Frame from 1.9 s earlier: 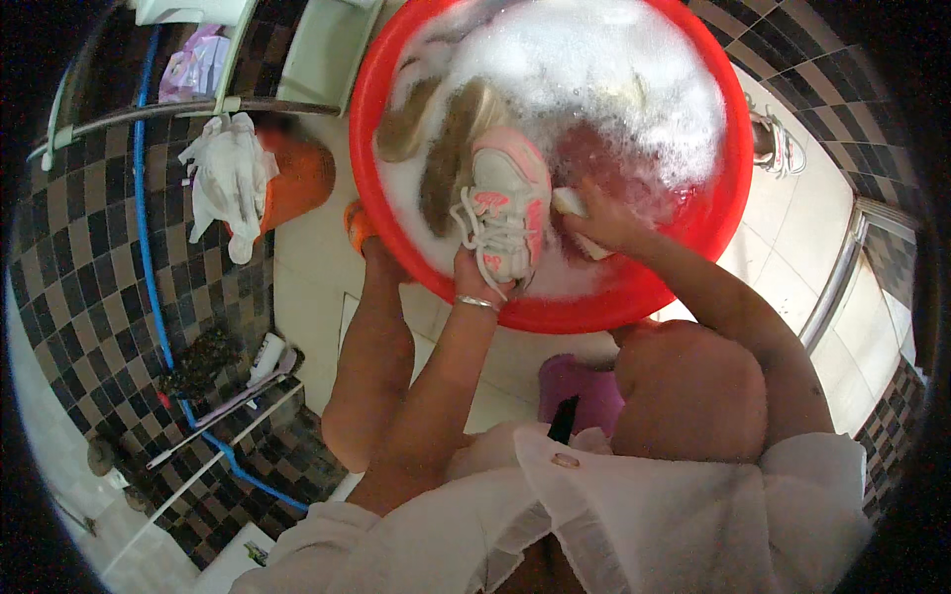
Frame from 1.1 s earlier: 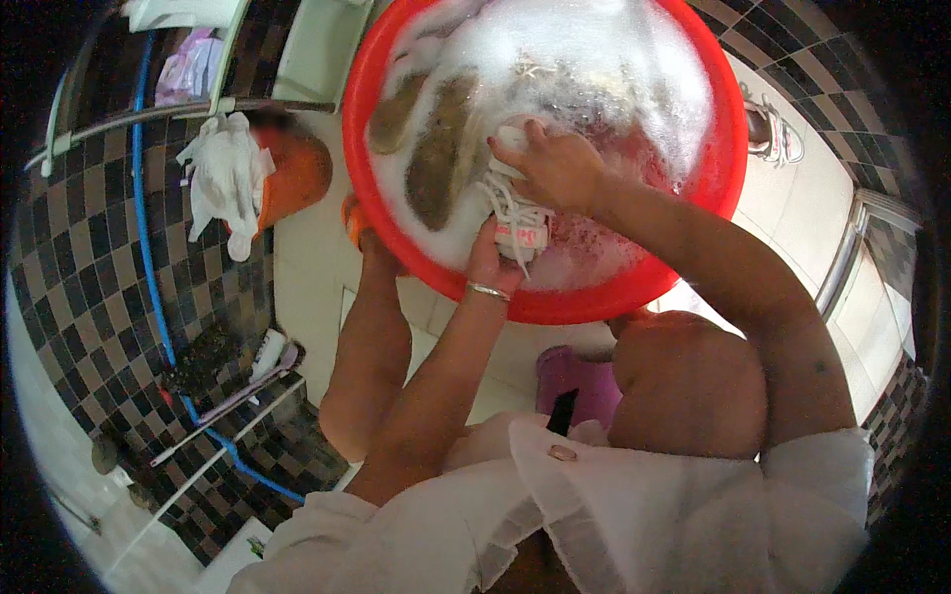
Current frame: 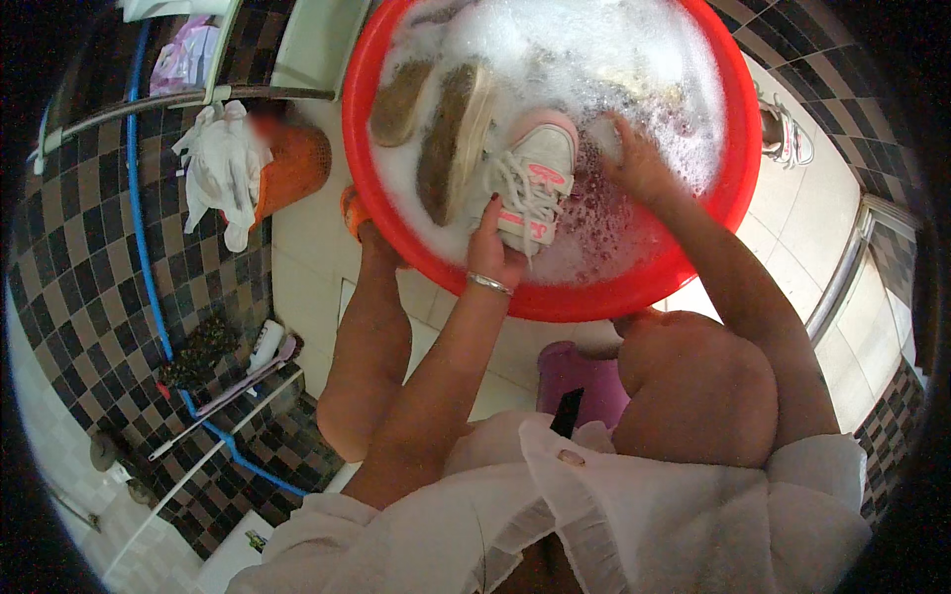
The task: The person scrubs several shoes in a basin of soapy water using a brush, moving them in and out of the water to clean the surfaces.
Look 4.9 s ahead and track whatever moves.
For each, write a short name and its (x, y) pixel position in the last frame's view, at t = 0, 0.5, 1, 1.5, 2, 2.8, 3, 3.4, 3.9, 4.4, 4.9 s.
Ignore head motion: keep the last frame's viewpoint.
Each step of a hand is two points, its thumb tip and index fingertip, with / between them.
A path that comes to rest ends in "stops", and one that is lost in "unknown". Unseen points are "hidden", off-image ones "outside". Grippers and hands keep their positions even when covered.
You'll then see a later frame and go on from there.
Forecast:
white sneaker with pink sole: (536, 181) (529, 195) (556, 150) (526, 138) (532, 171) (551, 195) (563, 199) (562, 185) (559, 166) (543, 184) (553, 188)
white scrub brush: (606, 141) (524, 180) (574, 116) (550, 158) (597, 129) (567, 155) (560, 114) (637, 152) (512, 157) (623, 151) (595, 137)
left hand: (497, 197)/(511, 189) (546, 196)/(553, 185) (521, 160)/(539, 154) (541, 154)/(534, 139) (530, 189)/(526, 171) (555, 199)/(545, 172) (562, 207)/(552, 187) (574, 171)/(564, 142) (573, 173)/(558, 154) (532, 177)/(527, 157) (569, 198)/(564, 183)
right hand: (605, 157)/(609, 116) (559, 178)/(551, 134) (578, 155)/(573, 104) (552, 181)/(547, 131) (594, 129)/(602, 94) (561, 176)/(561, 129) (560, 135)/(567, 92) (621, 140)/(621, 111) (534, 153)/(518, 101) (623, 152)/(614, 121) (588, 157)/(584, 109)

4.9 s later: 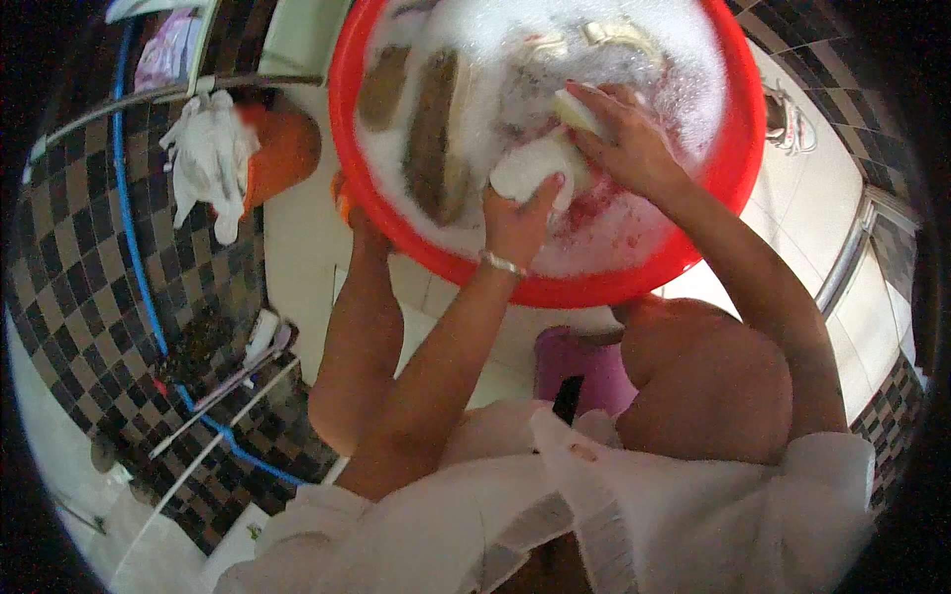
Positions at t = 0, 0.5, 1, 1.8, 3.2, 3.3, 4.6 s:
white sneaker with pink sole: (538, 171) (529, 176) (509, 163) (497, 158) (546, 249) (542, 236) (524, 178)
white scrub brush: (581, 116) (556, 85) (520, 152) hidden (530, 162) (566, 135) (539, 141)
left hand: (555, 181)/(549, 165) (535, 186)/(524, 167) (526, 167)/(516, 144) (499, 171)/(485, 147) (549, 268)/(549, 234) (559, 286)/(565, 253) (511, 198)/(504, 181)
right hand: (575, 137)/(569, 86) (569, 118)/(550, 76) (524, 170)/(508, 118) (558, 200)/(553, 150) (538, 183)/(519, 138) (576, 166)/(552, 131) (543, 162)/(527, 111)

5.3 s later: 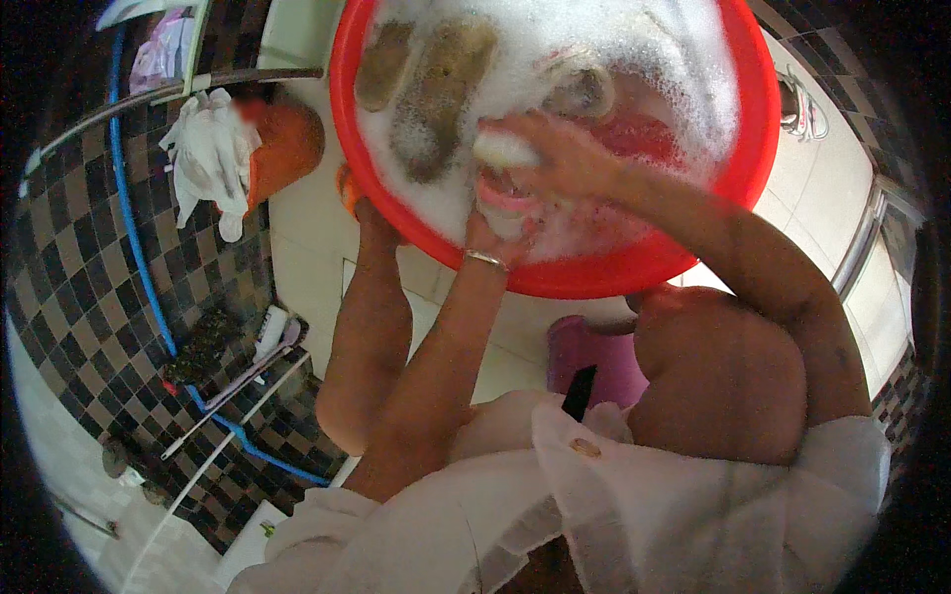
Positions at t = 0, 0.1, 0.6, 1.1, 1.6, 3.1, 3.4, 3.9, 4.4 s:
white sneaker with pink sole: (508, 193) (549, 184) (564, 208) (602, 198) (599, 181) (595, 158) (605, 140) (569, 152) (580, 146)
white scrub brush: (507, 150) (573, 129) (599, 149) hidden hidden hidden hidden hidden hidden
left hand: (497, 174)/(522, 164) (528, 170)/(561, 162) (536, 181)/(543, 178) (616, 182)/(609, 170) (572, 169)/(581, 152) (580, 160)/(600, 161) (588, 153)/(606, 149) (557, 161)/(588, 154) (563, 167)/(578, 160)
right hand: (532, 184)/(507, 134) (562, 141)/(550, 96) (618, 181)/(604, 153) (657, 106)/(647, 118) (594, 217)/(601, 218) (585, 151)/(580, 140) (589, 135)/(582, 124) (557, 171)/(550, 161) (591, 192)/(583, 179)

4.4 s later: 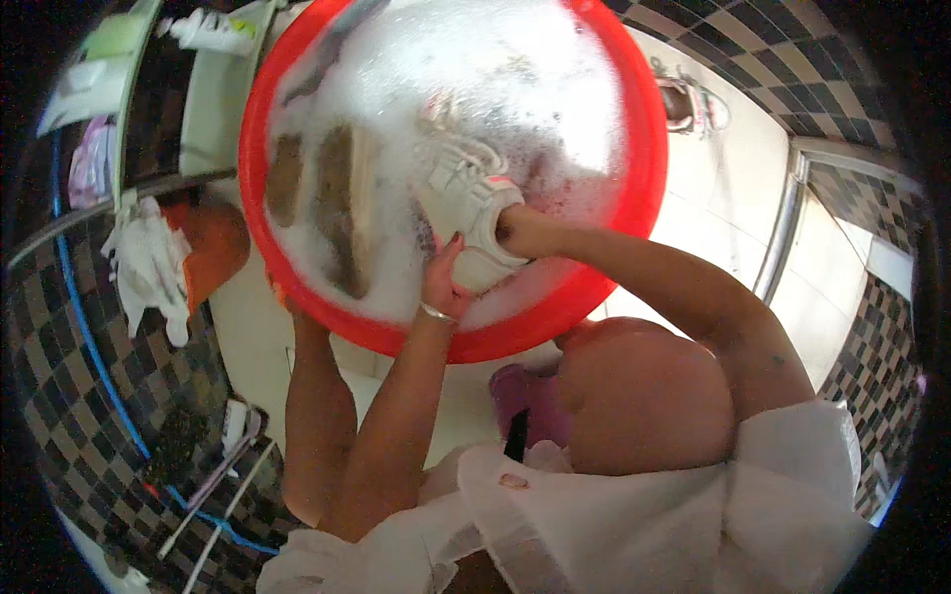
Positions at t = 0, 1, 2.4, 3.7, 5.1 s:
white sneaker with pink sole: (468, 211) (441, 192) (434, 216) (441, 236) (465, 218)
left hand: (454, 237)/(470, 224) (454, 262)/(403, 230) (420, 272)/(421, 255) (433, 295)/(406, 265) (457, 274)/(398, 229)
right hand: (487, 253)/(478, 242) (484, 178)/(451, 204) (523, 219)/(512, 199) (530, 209)/(518, 188) (472, 250)/(445, 206)

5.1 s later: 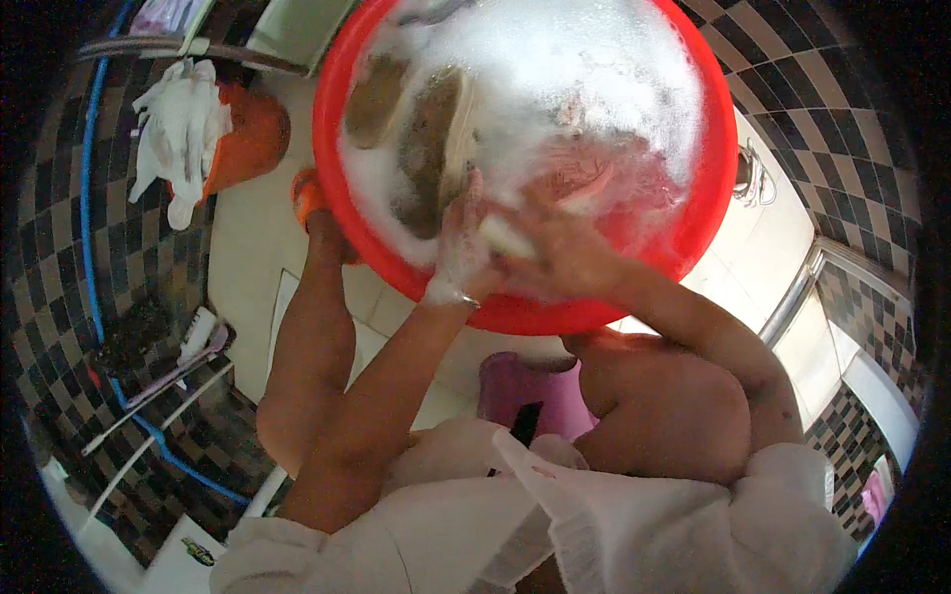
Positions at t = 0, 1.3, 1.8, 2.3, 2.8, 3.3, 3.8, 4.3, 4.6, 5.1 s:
white sneaker with pink sole: (553, 190) (548, 210) (535, 236) (531, 248) (530, 223) (719, 167) (800, 238) (751, 247) stops
white scrub brush: (508, 238) hidden (577, 197) (630, 204) (617, 210) (718, 276) (804, 319) (738, 203) (557, 227) (560, 202)
cream sneaker with black stripes: (437, 148) (437, 148) (437, 148) (437, 148) (437, 148) (437, 148) (437, 148) (451, 151) (485, 158) (488, 176)
left hand: (520, 240)/(487, 173) (527, 248)/(529, 204) (524, 256)/(534, 201) (532, 213)/(515, 196) (537, 245)/(537, 191) (709, 220)/(691, 118) (739, 254)/(747, 211) (480, 190)/(421, 137) (508, 209)/(466, 165) (511, 227)/(516, 210)
right hand: (542, 223)/(535, 173) (564, 219)/(557, 182) (570, 196)/(573, 178) (591, 179)/(586, 163) (619, 183)/(603, 186) (743, 273)/(701, 233) (835, 312)/(818, 283) (744, 199)/(748, 167) (569, 241)/(554, 198) (560, 227)/(568, 165)

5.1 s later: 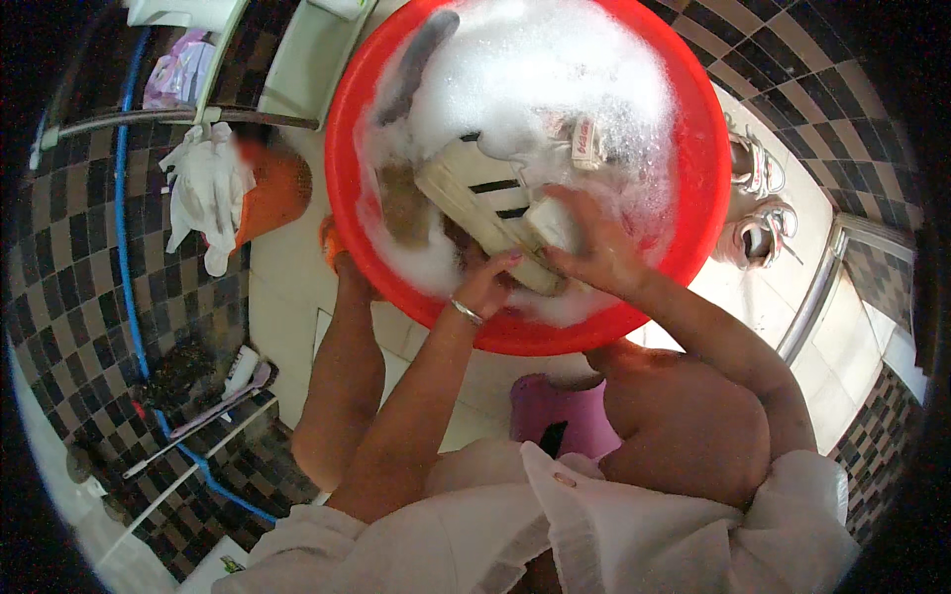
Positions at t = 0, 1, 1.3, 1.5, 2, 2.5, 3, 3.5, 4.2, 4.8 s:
white scrub brush: (553, 227) hidden hidden hidden (633, 229) (635, 227) stops
cream sneaker with black stripes: (487, 211) (486, 238) (498, 237) (497, 243) (467, 320) (475, 305) (494, 302) (480, 306) (507, 319) (546, 338)
left hand: (515, 256)/(520, 239) (507, 195)/(482, 169) (484, 241)/(480, 211) (479, 255)/(481, 243) (468, 324)/(448, 307) (482, 310)/(478, 299) (508, 279)/(502, 267) (486, 279)/(474, 270) (493, 315)/(499, 284) (556, 353)/(538, 331)
right hand: (555, 250)/(556, 190) (594, 270)/(590, 241) (606, 254)/(610, 226) (604, 260)/(601, 228) (632, 252)/(634, 204) (643, 252)/(646, 208) (643, 256)/(650, 212) (642, 251)/(651, 211) stops

